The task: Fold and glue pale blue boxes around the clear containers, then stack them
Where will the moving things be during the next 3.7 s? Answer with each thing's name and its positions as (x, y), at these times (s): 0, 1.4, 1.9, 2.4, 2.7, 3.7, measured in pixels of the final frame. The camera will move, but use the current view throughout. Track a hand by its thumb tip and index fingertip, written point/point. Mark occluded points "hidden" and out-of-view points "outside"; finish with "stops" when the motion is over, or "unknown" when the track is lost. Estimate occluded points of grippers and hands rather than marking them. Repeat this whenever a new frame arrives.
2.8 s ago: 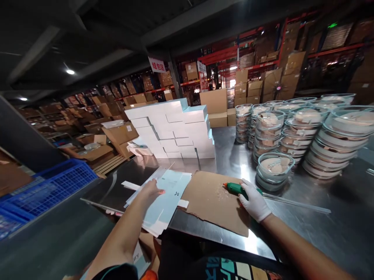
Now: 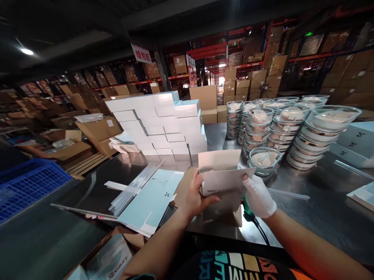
green hot glue gun: (248, 208) hidden (253, 168) (249, 200) stops
pale blue box: (222, 185) (214, 191) (212, 190) (222, 194) (221, 192) (224, 136)
left hand: (219, 197)/(207, 172) (216, 187)/(206, 173) (204, 181)/(196, 170) (207, 182)/(204, 172) (208, 186)/(200, 173) (197, 155)/(181, 142)

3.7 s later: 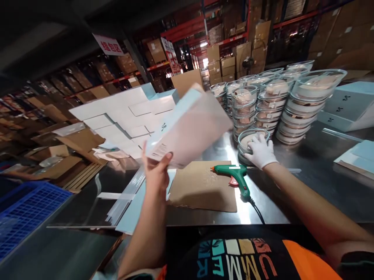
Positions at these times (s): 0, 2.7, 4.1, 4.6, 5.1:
pale blue box: (190, 128) (207, 187) (198, 186) stops
clear lidded container: (253, 142) (203, 171) hidden hidden hidden
left hand: (176, 152)/(159, 141) (201, 190)/(204, 186) (191, 179)/(188, 172) (199, 180)/(192, 172) (187, 176)/(185, 171)
right hand: (245, 149)/(246, 144) (229, 163)/(214, 167) unknown

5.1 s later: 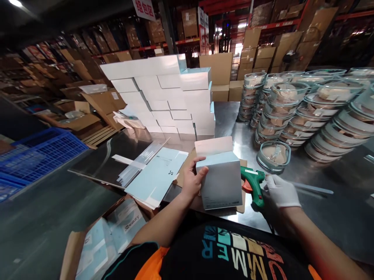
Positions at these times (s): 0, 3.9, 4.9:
green hot glue gun: (252, 180) (244, 172) (251, 174)
pale blue box: (220, 178) (194, 59) (194, 59)
left hand: (208, 166)/(204, 159) (188, 117)/(185, 117) (219, 190)/(215, 174)

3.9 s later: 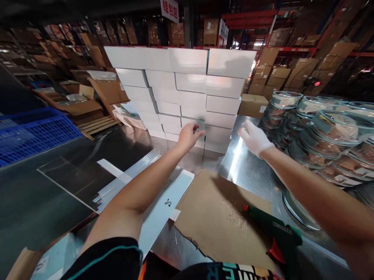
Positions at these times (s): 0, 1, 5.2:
green hot glue gun: (275, 229) (285, 235) (350, 236)
pale blue box: (164, 206) (164, 206) outside
left hand: (202, 132)/(199, 130) (234, 249)/(227, 217) outside/(243, 232)

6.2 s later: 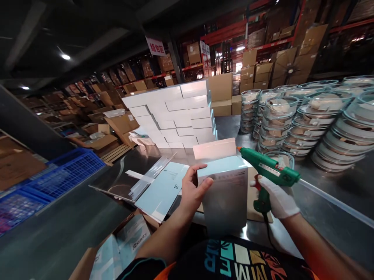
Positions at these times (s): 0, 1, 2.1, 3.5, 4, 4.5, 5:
green hot glue gun: (269, 169) (260, 212) (260, 212) hidden (301, 180) (277, 187) (262, 191)
pale blue box: (223, 191) (234, 195) (215, 168) (213, 188) (223, 192) (223, 192) (222, 195)
clear lidded container: (283, 161) (283, 161) (297, 154) hidden hidden hidden hidden
left hand: (213, 178)/(206, 167) (223, 194)/(222, 179) (207, 186)/(194, 167) (208, 189)/(202, 179) (211, 183)/(205, 176) (223, 190)/(214, 179) (212, 183)/(207, 175)
right hand: (257, 175)/(256, 178) (248, 195)/(244, 181) (315, 157)/(309, 155) unknown

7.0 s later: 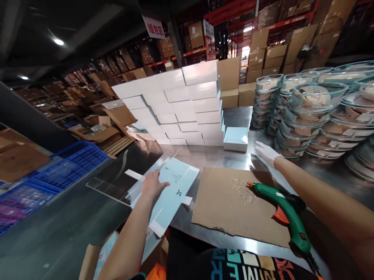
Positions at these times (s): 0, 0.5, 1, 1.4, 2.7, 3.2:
pale blue box: (168, 191) (214, 211) (250, 230) (281, 264) (276, 275) (277, 277)
left hand: (167, 182)/(160, 170) (180, 196)/(184, 185) (231, 226)/(196, 173) (237, 251)/(215, 197) (244, 221)/(229, 192) (251, 229)/(234, 196)
right hand: (252, 145)/(250, 143) (246, 203)/(237, 170) unknown

